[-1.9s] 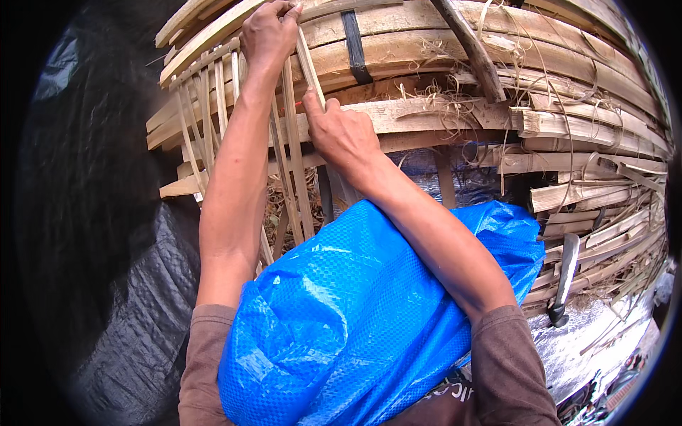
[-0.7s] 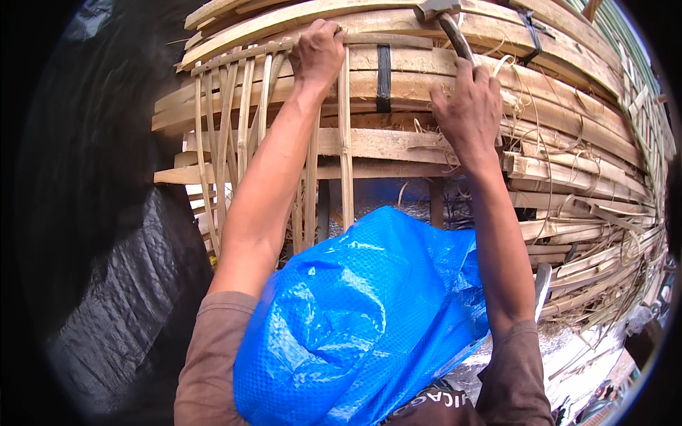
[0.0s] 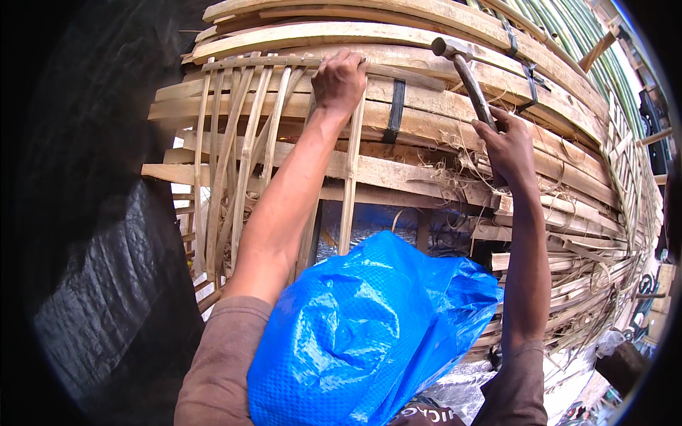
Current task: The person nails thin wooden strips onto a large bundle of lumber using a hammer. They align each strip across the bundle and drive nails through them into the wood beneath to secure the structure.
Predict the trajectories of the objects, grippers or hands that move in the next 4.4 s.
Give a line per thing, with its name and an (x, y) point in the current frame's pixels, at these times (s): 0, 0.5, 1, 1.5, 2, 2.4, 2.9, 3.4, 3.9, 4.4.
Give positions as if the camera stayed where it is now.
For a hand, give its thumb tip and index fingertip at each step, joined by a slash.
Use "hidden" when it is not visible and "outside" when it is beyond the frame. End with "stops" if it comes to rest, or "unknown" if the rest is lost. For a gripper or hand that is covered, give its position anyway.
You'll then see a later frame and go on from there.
hammer with wooden handle: (470, 85) (454, 96) (445, 104) (395, 88) (394, 91) (397, 86) (399, 71) (393, 86) (396, 81) (399, 82)
right hand: (476, 122)/(485, 114) (455, 125)/(451, 122) (443, 138)/(444, 129) (408, 140)/(415, 116) (406, 139)/(412, 115) (405, 136)/(412, 110) (404, 128)/(412, 106) (401, 130)/(410, 109) stops

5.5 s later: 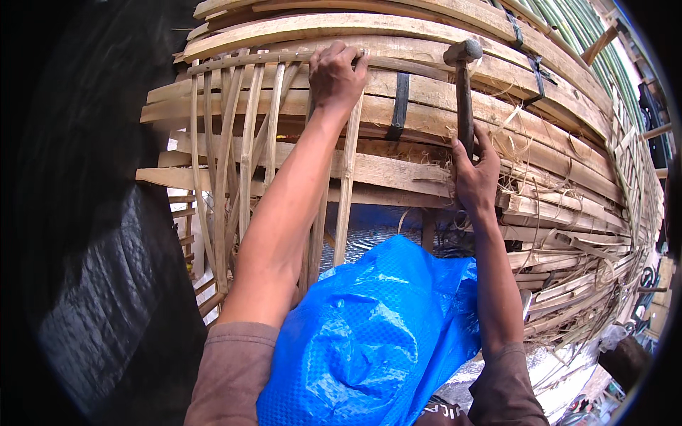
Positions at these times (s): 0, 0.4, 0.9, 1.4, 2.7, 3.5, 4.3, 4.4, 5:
hammer with wooden handle: (464, 101) (512, 98) (504, 113) (504, 113) (504, 113) (504, 113) (504, 113) (504, 113) (503, 99)
thin pale wooden strip: (347, 173) (345, 167) (343, 168) (345, 162) (355, 156) (355, 157) (353, 159) (353, 161) (357, 163)
left hand: (370, 55)/(358, 56) (375, 66)/(353, 42) (365, 69)/(352, 50) (364, 53)/(353, 51) (363, 50)/(349, 47) (361, 50)/(349, 45) (368, 52)/(355, 46) stops
right hand: (455, 139)/(467, 120) (502, 130)/(518, 114) (421, 144)/(438, 127) (345, 164)/(364, 165) (355, 160)/(358, 157) (355, 161)/(358, 160) (369, 168)/(376, 150) (420, 156)/(426, 137) (497, 142)/(516, 130)

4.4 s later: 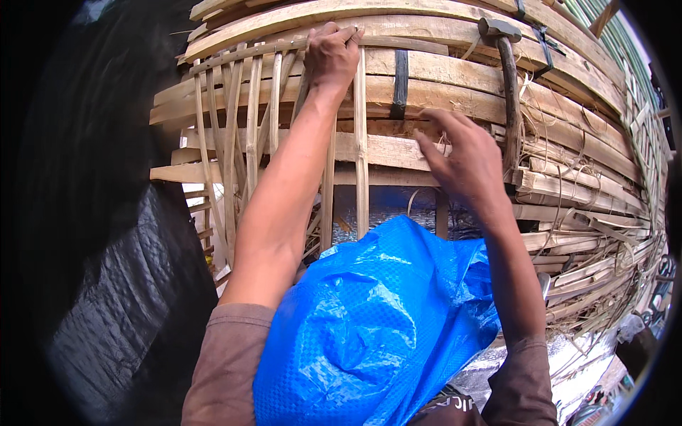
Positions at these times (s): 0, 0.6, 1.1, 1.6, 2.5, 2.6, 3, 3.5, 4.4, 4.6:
hammer with wooden handle: (510, 85) (512, 73) (532, 58) (416, 50) (403, 46) (402, 53) (397, 48) (418, 39) (446, 46) (482, 70)
left hand: (366, 33)/(352, 29) (370, 33)/(356, 30) (370, 34)/(358, 30) (368, 34)/(362, 29) (367, 33)/(360, 31) (367, 33)/(360, 31) (366, 33)/(361, 33) (365, 33)/(358, 30) (368, 34)/(358, 38) (370, 48)/(348, 15)
right hand: (425, 134)/(431, 115) (508, 117)/(527, 105) (547, 92)/(560, 94) (422, 87)/(430, 98) (412, 86)/(424, 92) (411, 89)/(425, 96) (407, 80)/(424, 87) (412, 67)/(426, 77) (444, 77)/(458, 85) (480, 98)/(487, 107)

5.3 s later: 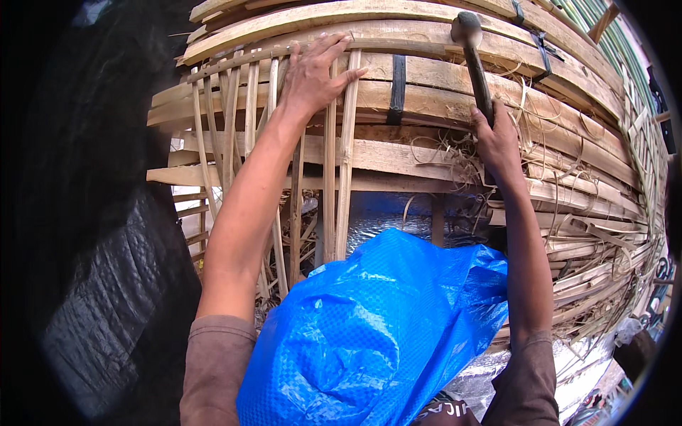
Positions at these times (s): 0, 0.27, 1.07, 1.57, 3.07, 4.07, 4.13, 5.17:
hammer with wooden handle: (477, 77) (477, 78) (406, 56) (409, 66) (389, 49) (383, 57) (387, 52) (387, 35)
right hand: (476, 108)/(484, 112) (477, 107)/(485, 107) (412, 96)/(422, 86) (416, 105)/(425, 95) (397, 79)/(406, 71) (397, 83)/(405, 69) (399, 82)/(407, 67) (390, 59)/(398, 45)

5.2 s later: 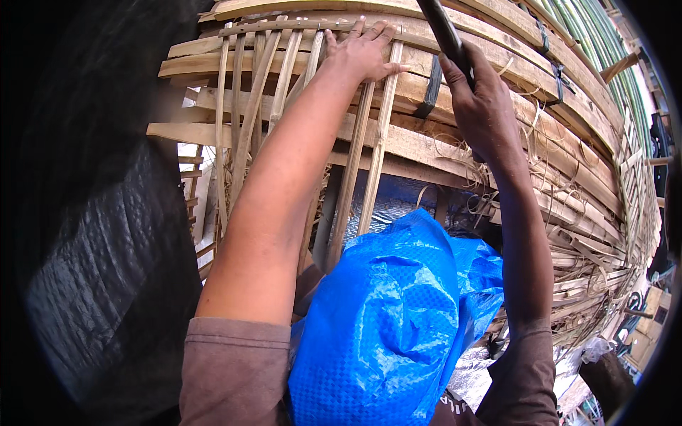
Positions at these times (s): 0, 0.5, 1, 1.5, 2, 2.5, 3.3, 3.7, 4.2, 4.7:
hammer with wooden handle: (448, 40) (437, 54) (447, 50) (450, 63) (486, 96) (478, 102) (474, 101) (504, 82) (511, 89) (511, 89)
thin pale wooden strip: (382, 138) (382, 138) (382, 138) (382, 138) (382, 138) (382, 138) (390, 133) (390, 128) (389, 128) (392, 124)
right hand: (448, 63)/(452, 52) (446, 76)/(450, 69) (449, 72)/(456, 67) (455, 93)/(462, 81) (483, 126)/(484, 118) (471, 127)/(480, 115) (467, 128)/(479, 116) (492, 117)/(507, 100) (445, 104)/(460, 89) (382, 128)/(401, 100)

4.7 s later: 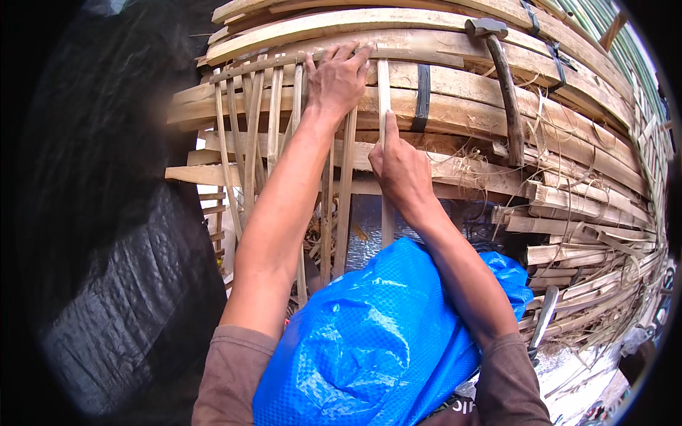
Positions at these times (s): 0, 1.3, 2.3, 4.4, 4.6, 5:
thin pale wooden strip: (386, 144) (413, 145) (378, 137) (424, 134) stops
wooden crosspiece with attached slats: (305, 58) (325, 50) (287, 67) (342, 48) stops
left hand: (371, 64)/(368, 47) (405, 54)/(401, 45) (361, 55)/(356, 50) (428, 61)/(419, 48) stops
right hand: (380, 149)/(394, 116) (406, 154)/(415, 120) (376, 143)/(381, 112) (416, 152)/(425, 117) stops

